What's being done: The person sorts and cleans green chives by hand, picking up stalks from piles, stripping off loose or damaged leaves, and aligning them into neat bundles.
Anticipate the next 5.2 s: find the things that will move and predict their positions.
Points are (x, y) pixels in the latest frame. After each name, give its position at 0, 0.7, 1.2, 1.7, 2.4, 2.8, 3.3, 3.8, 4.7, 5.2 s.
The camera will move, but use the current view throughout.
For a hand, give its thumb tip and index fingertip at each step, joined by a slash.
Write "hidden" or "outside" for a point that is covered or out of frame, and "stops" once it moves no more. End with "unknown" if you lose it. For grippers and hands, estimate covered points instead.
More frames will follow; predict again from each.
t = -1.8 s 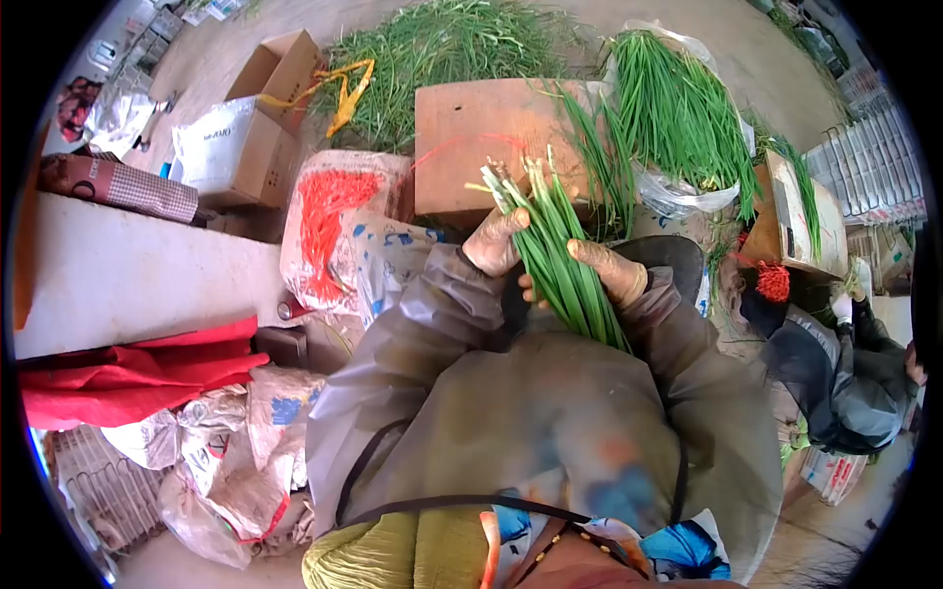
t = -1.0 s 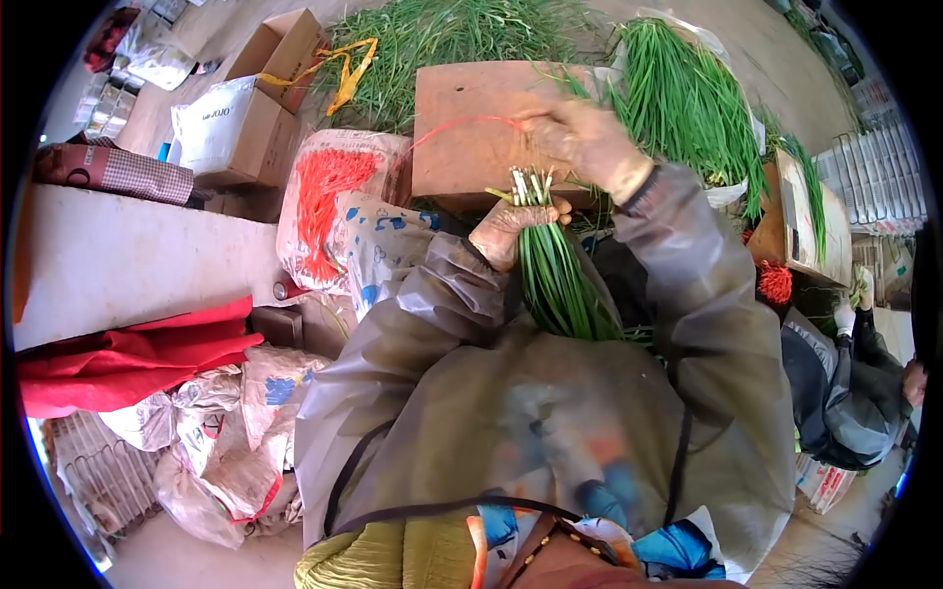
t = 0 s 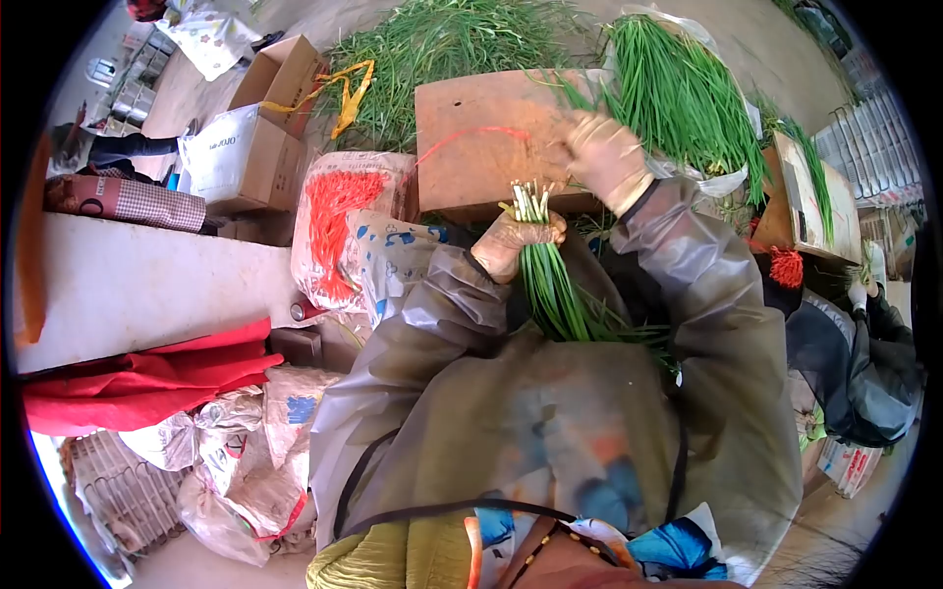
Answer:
bunch of trimmed green chives: (548, 280) (551, 276) (551, 273) (561, 279) (553, 281) (391, 155) (446, 190) (492, 203) (457, 138) (468, 157)
few loose chive stalks: (584, 97) (584, 97) (584, 97) (584, 97) (584, 97) (584, 97) (584, 97) (584, 97) (584, 97) (632, 67)
left hand: (554, 235)/(558, 223) (568, 240)/(571, 227) (565, 235)/(570, 202) (581, 237)/(585, 228) (543, 223)/(557, 201) (296, 137)/(310, 122) (306, 155)/(319, 147) (394, 146)/(423, 126) (482, 157)/(462, 141) (541, 169)/(534, 150)
right hand: (563, 147)/(574, 138) (531, 209)/(527, 192) (563, 168)/(568, 150) (539, 175)/(535, 166) (518, 163)/(517, 169) (627, 154)/(621, 143) (599, 126)/(588, 109) (498, 231)/(497, 201) (582, 199)/(585, 189) (595, 127)/(603, 124)

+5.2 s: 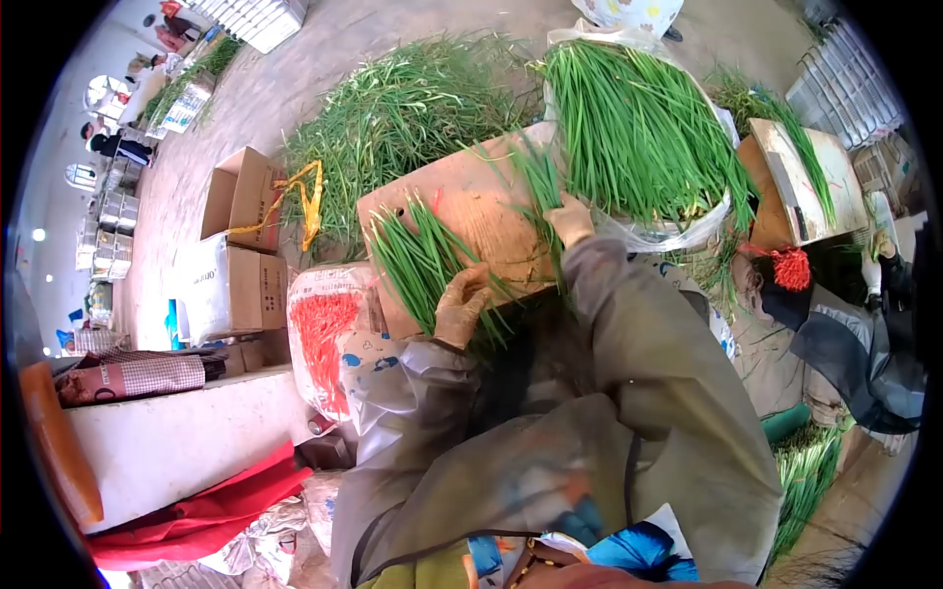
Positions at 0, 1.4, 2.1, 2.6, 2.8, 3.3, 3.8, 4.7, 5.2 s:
few loose chive stalks: (542, 191) (482, 344) (435, 367) (480, 321) (483, 318) (471, 302) (510, 315) (546, 281) (511, 344)
left hand: (488, 294)/(477, 269) (469, 397)/(478, 380) (436, 412)/(456, 404) (491, 373)/(494, 349) (501, 364)/(503, 355) (492, 348)/(493, 327) (526, 376)/(534, 372) (549, 367)/(524, 297) (524, 370)/(533, 361)
right hand: (544, 210)/(554, 197) (746, 302)/(740, 310) (562, 252)/(567, 235) (502, 354)/(490, 333) (517, 362)/(509, 324) (536, 342)/(532, 320) (581, 287)/(579, 262) (560, 289)/(563, 264) (530, 220)/(523, 215)

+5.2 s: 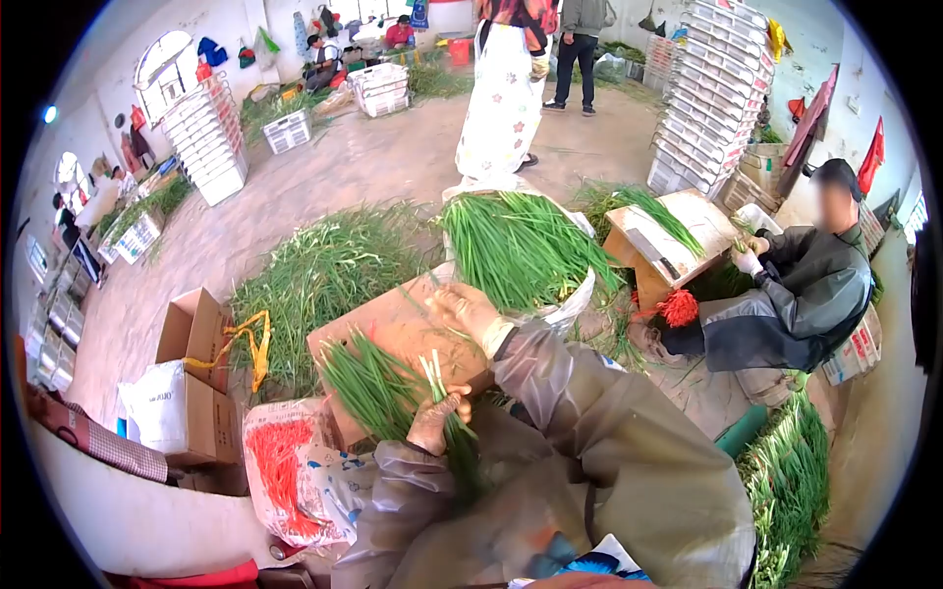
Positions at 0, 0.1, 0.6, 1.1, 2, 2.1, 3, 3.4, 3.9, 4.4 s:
few loose chive stalks: (446, 408) (430, 411) (388, 360) hidden hidden hidden hidden hidden hidden hidden
handful of untrimmed green chives: hidden hidden hidden hidden hidden hidden hidden (545, 247) (538, 239) (527, 234)
left hand: (456, 396)/(462, 394) (430, 385)/(438, 383) (355, 405)/(351, 400) (307, 393)/(340, 364) (436, 384)/(442, 387) (436, 381)/(443, 383) (458, 382)/(463, 387) (464, 388)/(471, 393) (467, 401)/(475, 403) (460, 396)/(468, 400)
right hand: (439, 289)/(435, 293) (403, 352)/(402, 344) (406, 379)/(402, 364) (404, 296)/(370, 314) (474, 237)/(495, 225) (463, 247)/(484, 229) (553, 218)/(559, 213) (570, 271)/(555, 251) (545, 227)/(550, 213) (500, 239)/(516, 209)

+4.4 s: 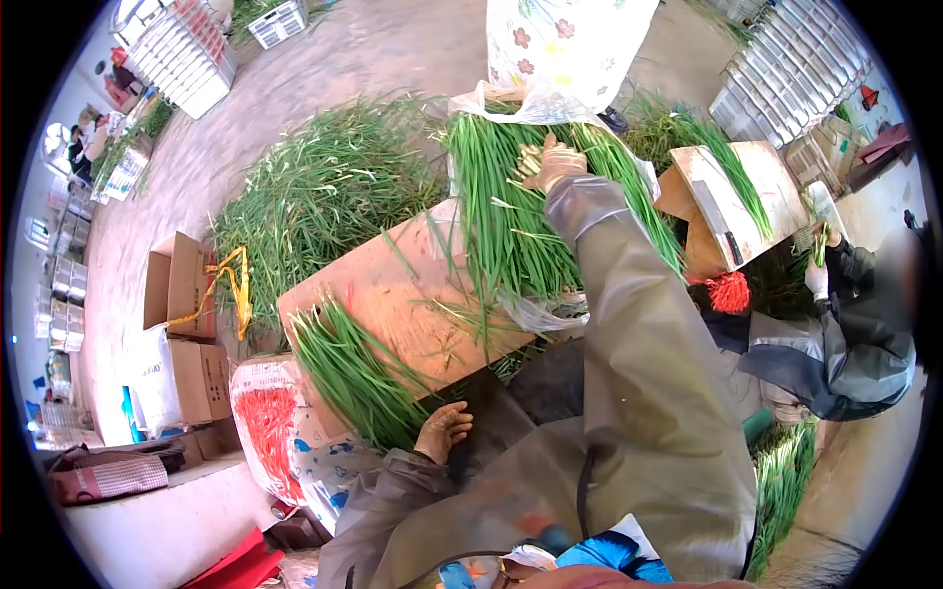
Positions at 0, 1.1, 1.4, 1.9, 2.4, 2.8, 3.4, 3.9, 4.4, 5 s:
handful of untrimmed green chives: (567, 180) (606, 57) (487, 284) (472, 344) (449, 334) (415, 363) (387, 492) (391, 494) (389, 497) (404, 508)
left hand: (451, 409)/(462, 405) (444, 384)/(445, 370) (509, 360)/(477, 278) (457, 333)/(477, 322) (413, 343)/(452, 303) (438, 391)/(450, 377) (402, 571)/(413, 534) (388, 559)/(408, 544) (411, 564)/(402, 530) (420, 569)/(414, 545)
right hand: (526, 184)/(555, 139) outside (450, 188)/(455, 124) (502, 388)/(500, 322) (456, 331)/(461, 326) (472, 398)/(459, 381) (440, 356)/(438, 361) (414, 471)/(405, 446) (514, 346)/(520, 341) (465, 401)/(468, 383)

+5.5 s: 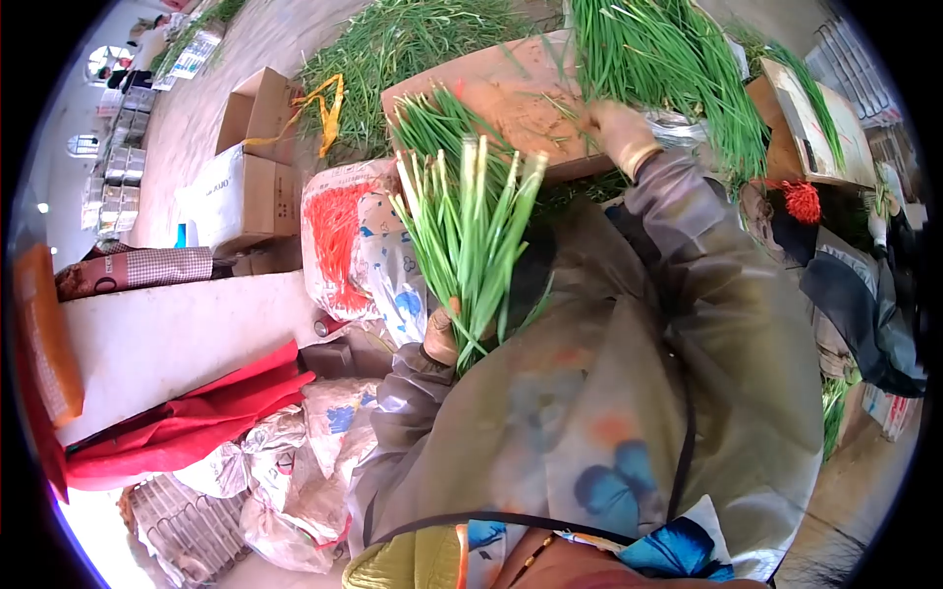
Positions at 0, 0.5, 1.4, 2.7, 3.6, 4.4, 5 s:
handful of untrimmed green chives: (469, 247) (445, 243) (445, 253) (470, 252) (472, 252) (476, 256) (428, 213)
left hand: (451, 302)/(480, 305) (427, 302)/(448, 319) (431, 310)/(463, 307) (478, 306)/(479, 276) (473, 294)/(469, 274) (437, 242)/(451, 235) (449, 231)/(457, 219)
right hand: (591, 130)/(589, 120) (535, 202)/(524, 198) (604, 97)/(610, 100) (478, 194)/(483, 192) (472, 196)/(472, 188) (519, 135)/(512, 144) (530, 106)/(524, 113)

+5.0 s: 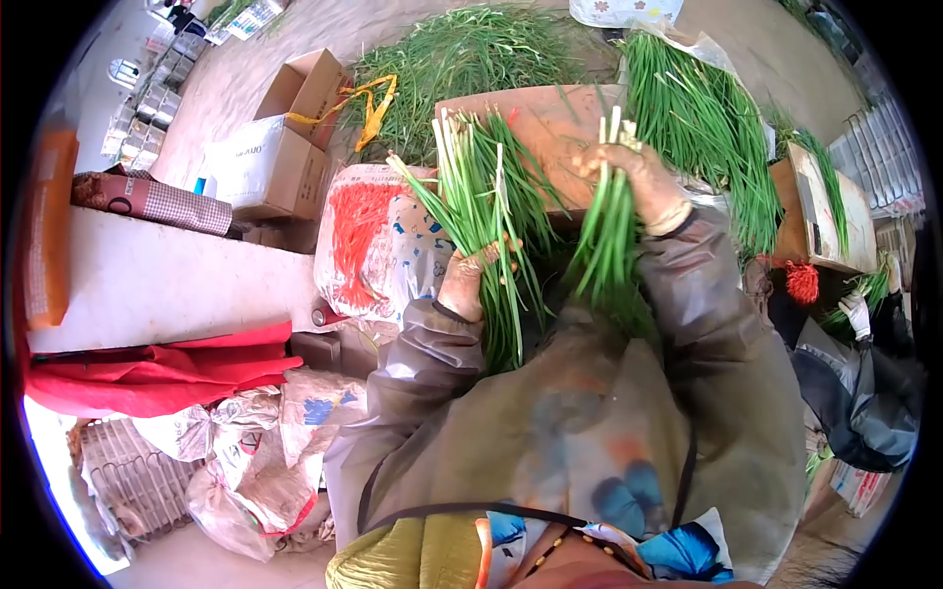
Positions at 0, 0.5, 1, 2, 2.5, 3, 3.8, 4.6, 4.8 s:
handful of untrimmed green chives: (483, 221) (480, 228) (516, 229) (527, 245) (534, 251) (582, 230) (559, 233) (651, 251) (610, 247)
left hand: (496, 243)/(502, 235) (503, 262)/(509, 239) (490, 262)/(536, 248) (499, 262)/(518, 238) (505, 257)/(524, 239) (513, 256)/(528, 240) (532, 260)/(539, 246) (496, 232)/(503, 215) (529, 246)/(538, 231)
right hand: (601, 148)/(592, 153) (675, 106)/(671, 104) (536, 170)/(531, 168) (564, 161)/(550, 163) (548, 177)/(546, 158) (628, 130)/(624, 131) (553, 161)/(551, 157) (654, 169)/(653, 163) (594, 173)/(584, 166)

